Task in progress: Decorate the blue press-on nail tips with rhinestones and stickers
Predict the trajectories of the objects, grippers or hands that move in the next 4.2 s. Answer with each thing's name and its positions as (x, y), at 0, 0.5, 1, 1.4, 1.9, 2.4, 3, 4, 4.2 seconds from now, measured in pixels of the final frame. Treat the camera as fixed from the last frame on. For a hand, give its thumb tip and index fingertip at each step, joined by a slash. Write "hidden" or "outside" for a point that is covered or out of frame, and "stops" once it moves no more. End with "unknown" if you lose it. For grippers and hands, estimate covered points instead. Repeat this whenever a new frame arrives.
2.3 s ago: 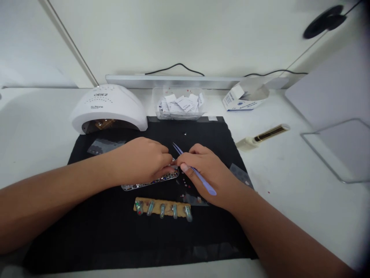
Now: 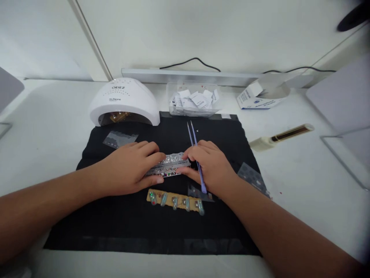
purple tweezers: (197, 158) (198, 156) (197, 156) (197, 155) (193, 152) stops
left hand: (162, 178)/(163, 162) (161, 169)/(158, 161) stops
right hand: (175, 167)/(188, 164) (174, 166)/(187, 162) (173, 164)/(189, 161) (174, 163)/(188, 160) (171, 163)/(186, 159) (169, 164)/(187, 157) stops

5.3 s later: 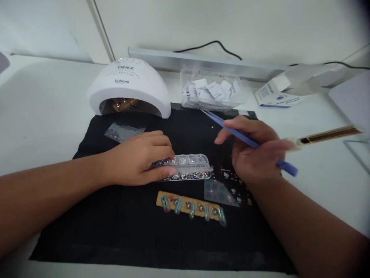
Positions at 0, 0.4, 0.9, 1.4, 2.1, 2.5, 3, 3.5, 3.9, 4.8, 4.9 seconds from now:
purple tweezers: (249, 141) (255, 149) (254, 143) (232, 194) (224, 188) (223, 181) (224, 172) (227, 171) (245, 164) (255, 171) (256, 170)
clear rhinestone case: (180, 168) (178, 167) (182, 165) (186, 156) (186, 155) (186, 155) (187, 152) stops
left hand: (175, 169)/(172, 163) (156, 182)/(174, 162) (159, 178)/(172, 156) (165, 175)/(171, 146) (165, 173)/(170, 149) (165, 174)/(170, 148) (168, 169)/(171, 145) (169, 167)/(172, 144) (168, 165)/(172, 144) stops
right hand: (298, 147)/(225, 126) (248, 148)/(246, 130) (260, 153)/(250, 134) (234, 206)/(211, 193) (195, 183)/(192, 180) (193, 177)/(190, 174) (194, 169)/(195, 170) (199, 170)/(199, 171) (232, 164)/(223, 159) (233, 165)/(232, 167) (232, 165)/(231, 167)

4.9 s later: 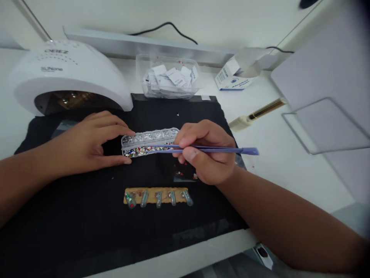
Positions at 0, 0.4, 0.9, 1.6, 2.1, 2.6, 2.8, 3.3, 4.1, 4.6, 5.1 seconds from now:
purple tweezers: (200, 149) (194, 153) (198, 147) (216, 145) (213, 130) (195, 117) (196, 121) (206, 117) (210, 137) (201, 157) (197, 160)
tan holder strip with blue nail tips: (157, 196) (157, 196) (157, 196) (157, 196) (159, 202) (146, 199) (142, 205) (116, 180) (137, 208) (150, 205) (155, 203)
left hand: (132, 160)/(135, 138) (131, 161)/(132, 140) (130, 160)/(132, 140) (91, 186)/(110, 172) (126, 203)/(128, 195) (113, 200)/(119, 193) (111, 202)/(115, 198) (82, 190)/(86, 177) (97, 208)/(106, 201) (120, 210)/(124, 203) (126, 213)/(127, 202)
right hand: (181, 149)/(181, 151) (175, 152)/(176, 157) (181, 144)/(181, 147) (192, 141)/(190, 140) (205, 119)/(198, 129) (219, 92)/(193, 114) (218, 89)/(195, 114) (235, 88)/(201, 112) (206, 123)/(190, 137) (177, 161)/(172, 159) (171, 160)/(169, 161)

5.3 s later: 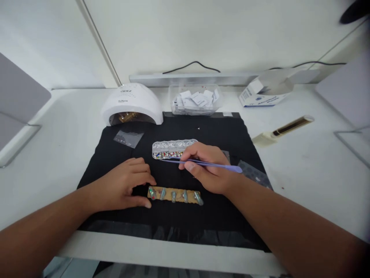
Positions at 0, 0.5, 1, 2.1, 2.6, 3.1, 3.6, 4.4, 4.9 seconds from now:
purple tweezers: (201, 164) (193, 163) (190, 162) (185, 159) (187, 160) stops
left hand: (152, 206)/(155, 187) (152, 148)/(157, 143) (158, 145)/(162, 144) stops
right hand: (185, 162)/(183, 163) (180, 163)/(176, 163) (177, 166)/(170, 160) (177, 162)/(168, 158) (175, 158)/(169, 157) (175, 159)/(170, 158) (176, 158)/(170, 158) (177, 159)/(170, 157) (177, 161)/(169, 159)

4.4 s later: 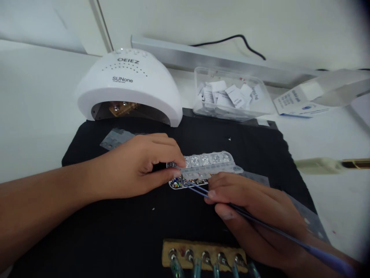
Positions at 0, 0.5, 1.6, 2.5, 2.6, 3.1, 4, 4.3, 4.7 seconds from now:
purple tweezers: (259, 222) (257, 226) (256, 225) (259, 226) (259, 225) (294, 242) hidden hidden hidden
left hand: (179, 170)/(185, 171) (179, 169)/(185, 171) (179, 171)/(185, 171) (179, 170)/(185, 171) (179, 171)/(185, 171) (180, 171)/(185, 171) (179, 191)/(186, 183) (193, 199)/(199, 171) outside
right hand: (219, 202)/(210, 202) (218, 206)/(209, 207) (216, 207)/(208, 207) (215, 203)/(207, 202) (215, 203)/(208, 202) (239, 217)/(231, 219) unknown

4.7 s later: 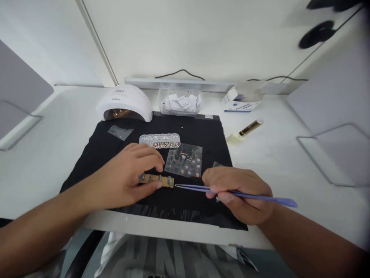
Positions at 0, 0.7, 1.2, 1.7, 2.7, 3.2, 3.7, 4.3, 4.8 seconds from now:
purple tweezers: (234, 194) (226, 193) (228, 192) (234, 166) (167, 144) (174, 140) (181, 143) (179, 144) (175, 148)
left hand: (160, 181)/(161, 175) (168, 187)/(169, 184) (165, 186)/(167, 179) (140, 145)/(144, 136) (144, 137)/(148, 138) (144, 138)/(148, 139) (147, 147)/(151, 139) (148, 137)/(150, 141) (148, 139)/(151, 142)
right hand: (220, 194)/(210, 192) (206, 191)/(200, 193) (208, 190)/(200, 192) (217, 167)/(205, 161) (156, 144)/(153, 147) (164, 142)/(158, 142) (171, 144)/(166, 145) (168, 146)/(163, 146) (166, 151)/(161, 151)

